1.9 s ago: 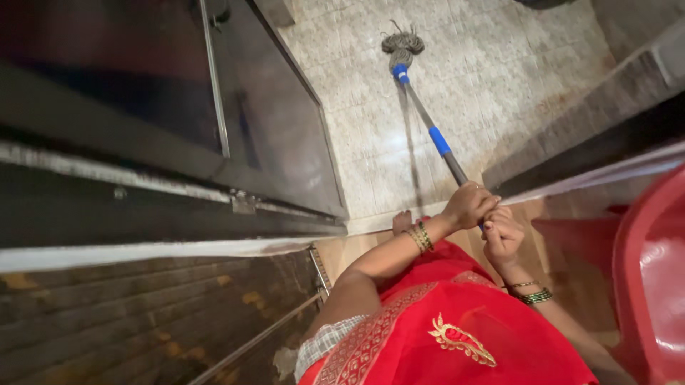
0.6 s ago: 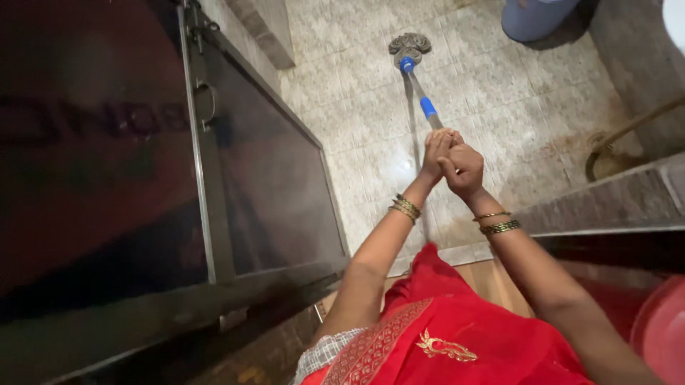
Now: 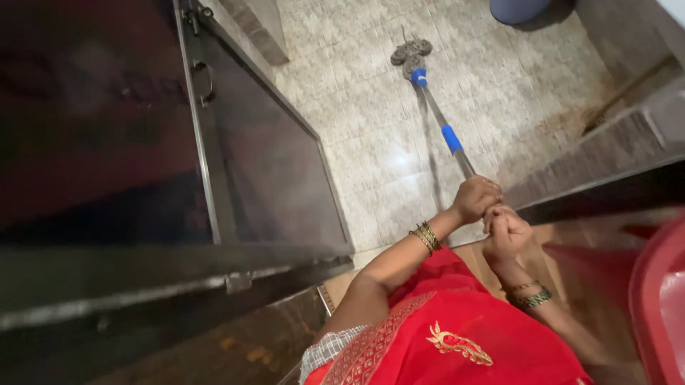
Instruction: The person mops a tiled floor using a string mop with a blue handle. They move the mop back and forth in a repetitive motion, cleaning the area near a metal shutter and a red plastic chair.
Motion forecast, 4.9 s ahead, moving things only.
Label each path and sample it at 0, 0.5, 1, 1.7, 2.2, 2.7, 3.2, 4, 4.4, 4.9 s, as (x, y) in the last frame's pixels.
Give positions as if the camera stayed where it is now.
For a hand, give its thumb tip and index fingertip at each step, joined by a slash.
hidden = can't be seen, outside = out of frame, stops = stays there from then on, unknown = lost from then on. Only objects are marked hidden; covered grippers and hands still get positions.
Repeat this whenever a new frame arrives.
string mop with blue and steel handle: (451, 138) (437, 212) (441, 165) (462, 70) (459, 137) (445, 216) (456, 158) (463, 111) (453, 170) (433, 240)
left hand: (496, 199)/(498, 201) (471, 285)/(467, 284) (472, 215)/(471, 218) (496, 110)/(500, 95) (489, 182)/(485, 197) (467, 269)/(475, 274) (487, 198)/(487, 199) (486, 173)/(483, 171) (487, 222)/(485, 223) (469, 294)/(478, 291)
right hand: (497, 214)/(489, 230) (435, 358)/(450, 344) (441, 270)/(458, 258) (486, 114)/(482, 129) (473, 204)/(473, 222) (451, 349)/(458, 329) (452, 229)/(472, 230) (470, 184)/(473, 168) (473, 258)/(463, 251) (450, 333)/(448, 340)

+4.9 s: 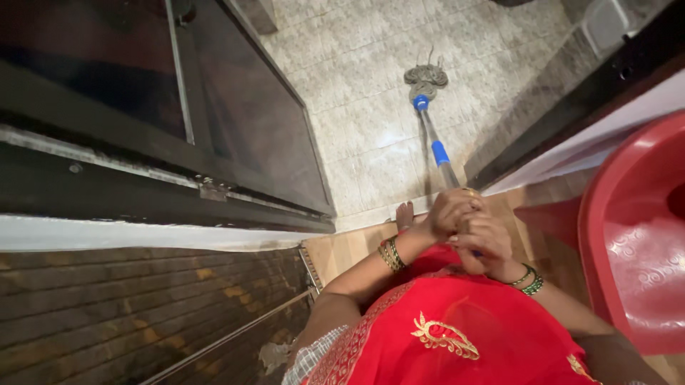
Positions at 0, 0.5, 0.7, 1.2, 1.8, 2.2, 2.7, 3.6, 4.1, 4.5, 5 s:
string mop with blue and steel handle: (439, 151) (442, 88) (437, 49) (427, 77) (414, 154) (404, 164) (398, 77) (381, 150) (379, 199) (367, 123) (345, 87)
left hand: (471, 206)/(478, 208) (480, 138)/(477, 135) (467, 101)/(468, 98) (447, 134)/(450, 135) (438, 205)/(446, 200) (436, 206)/(443, 208) (416, 110)/(414, 114) (405, 207)/(412, 200) (425, 254)/(431, 248) (412, 164)/(410, 162) (372, 141)/(370, 142)
right hand: (455, 234)/(454, 236) (462, 147)/(459, 146) (450, 104)/(444, 96) (434, 158)/(425, 145) (433, 230)/(432, 230) (430, 269)/(436, 252) (397, 133)/(409, 136) (393, 242)/(405, 238) (417, 329)/(429, 310) (388, 207)/(404, 198) (341, 165)/(357, 165)

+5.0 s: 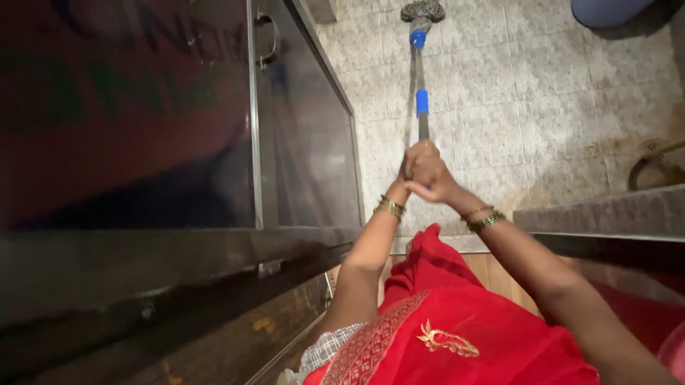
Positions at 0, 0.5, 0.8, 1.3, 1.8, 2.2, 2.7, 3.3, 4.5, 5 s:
string mop with blue and steel handle: (422, 101) (421, 203) (423, 256) (427, 197) (399, 106) (400, 140) (424, 246) outside (415, 273) (429, 376)
left hand: (436, 159)/(433, 160) (457, 277)/(453, 265) (472, 327)/(474, 312) (481, 263)/(482, 259) (430, 141)/(430, 140) (427, 197)/(427, 193) (472, 308)/(471, 296) outside (444, 320)/(451, 316) outside
right hand: (405, 183)/(422, 185) (426, 322)/(454, 318) outside (464, 323)/(492, 314) (409, 167)/(424, 169) (407, 222)/(420, 224) (452, 352)/(471, 352) outside (428, 368)/(445, 376) outside

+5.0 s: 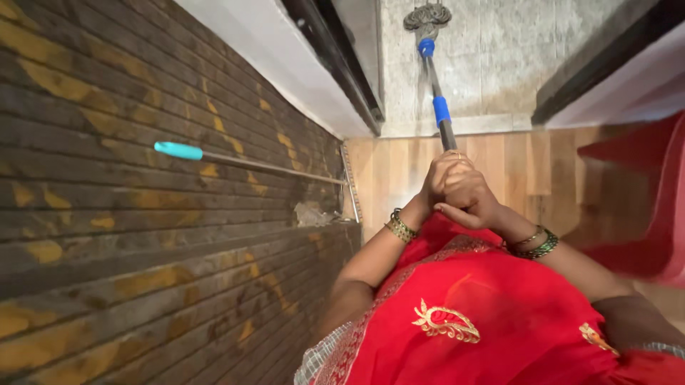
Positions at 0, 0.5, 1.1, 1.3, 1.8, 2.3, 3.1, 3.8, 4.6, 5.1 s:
string mop with blue and steel handle: (441, 109) (445, 160) (440, 44) (446, 21) (502, 76) (512, 141) (527, 7) (512, 97) (537, 11) outside
left hand: (471, 186)/(469, 175) (481, 242)/(476, 229) (473, 106)/(472, 112) (471, 82)/(477, 74) (554, 150)/(557, 142) (566, 224)/(556, 224) (531, 94)/(540, 66) (554, 185)/(543, 191) (539, 95)/(535, 104) (549, 89)/(552, 96)
right hand: (438, 204)/(460, 210) (447, 293)/(477, 284) (445, 130)/(460, 138) (453, 104)/(470, 109) (544, 158)/(550, 174) (534, 276)/(557, 274) (512, 83)/(520, 93) (533, 199)/(536, 212) (505, 89)/(522, 105) (532, 77)/(539, 89)

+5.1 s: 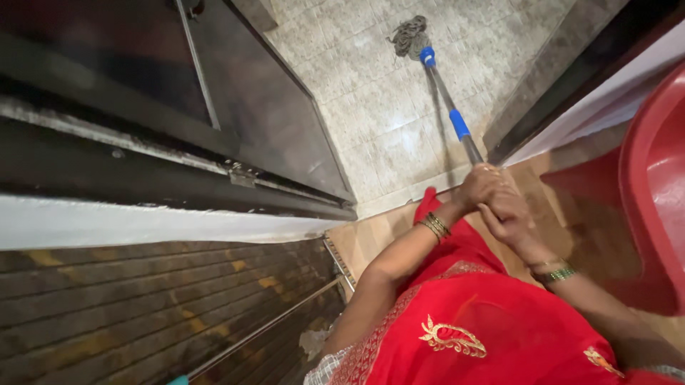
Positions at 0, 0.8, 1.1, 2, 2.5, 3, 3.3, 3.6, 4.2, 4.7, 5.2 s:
string mop with blue and steel handle: (459, 124) (456, 211) (447, 186) (455, 43) (466, 78) (483, 163) (488, 185) (485, 151) (490, 33) (477, 54) (444, 133)
left hand: (499, 187)/(505, 189) (495, 289)/(488, 280) (487, 261)/(490, 258) (487, 109)/(485, 115) (500, 154)/(485, 159) (512, 234)/(508, 237) (511, 256)/(515, 255) (504, 215)/(507, 216) (513, 84)/(514, 89) (483, 113)/(489, 122) (454, 187)/(457, 188)
right hand: (479, 205)/(491, 214) (455, 360)/(473, 346) (460, 323)/(473, 310) (448, 125)/(462, 140) (467, 164)/(473, 179) (468, 274)/(493, 284) (481, 315)/(494, 307) (483, 255)/(496, 258) (488, 94)/(497, 101) (460, 137)/(474, 143) (430, 238)/(446, 233)

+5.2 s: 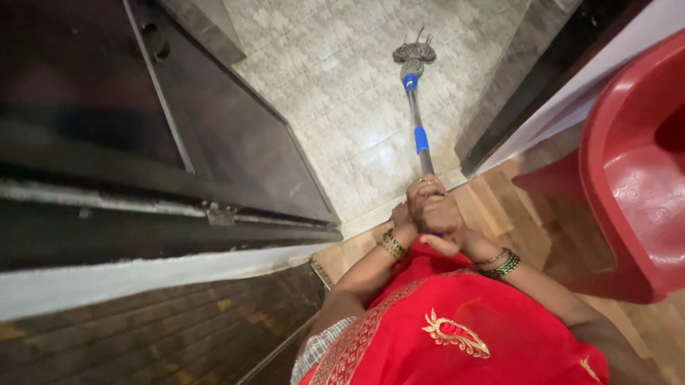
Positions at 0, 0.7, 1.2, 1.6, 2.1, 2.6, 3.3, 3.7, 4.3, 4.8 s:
string mop with blue and steel handle: (421, 139) (405, 106) (392, 43) (398, 101) (404, 177) (399, 142) (376, 76) (392, 143) (390, 207) (366, 149)
left hand: (436, 190)/(439, 190) (426, 160)/(429, 162) (408, 91)/(408, 93) (411, 160)/(412, 162) (435, 229)/(436, 222) (433, 185)/(437, 182) (401, 120)/(405, 127) (420, 191)/(427, 197) (423, 251)/(432, 249) (398, 182)/(408, 182)
right hand: (421, 238)/(436, 232) (416, 203)/(430, 193) (380, 115)/(394, 109) (389, 193)/(406, 188) (426, 301)/(444, 281) (423, 240)/(440, 225) (384, 155)/(398, 152) (410, 233)/(430, 232) (424, 315)/(445, 303) (399, 229)/(414, 219)

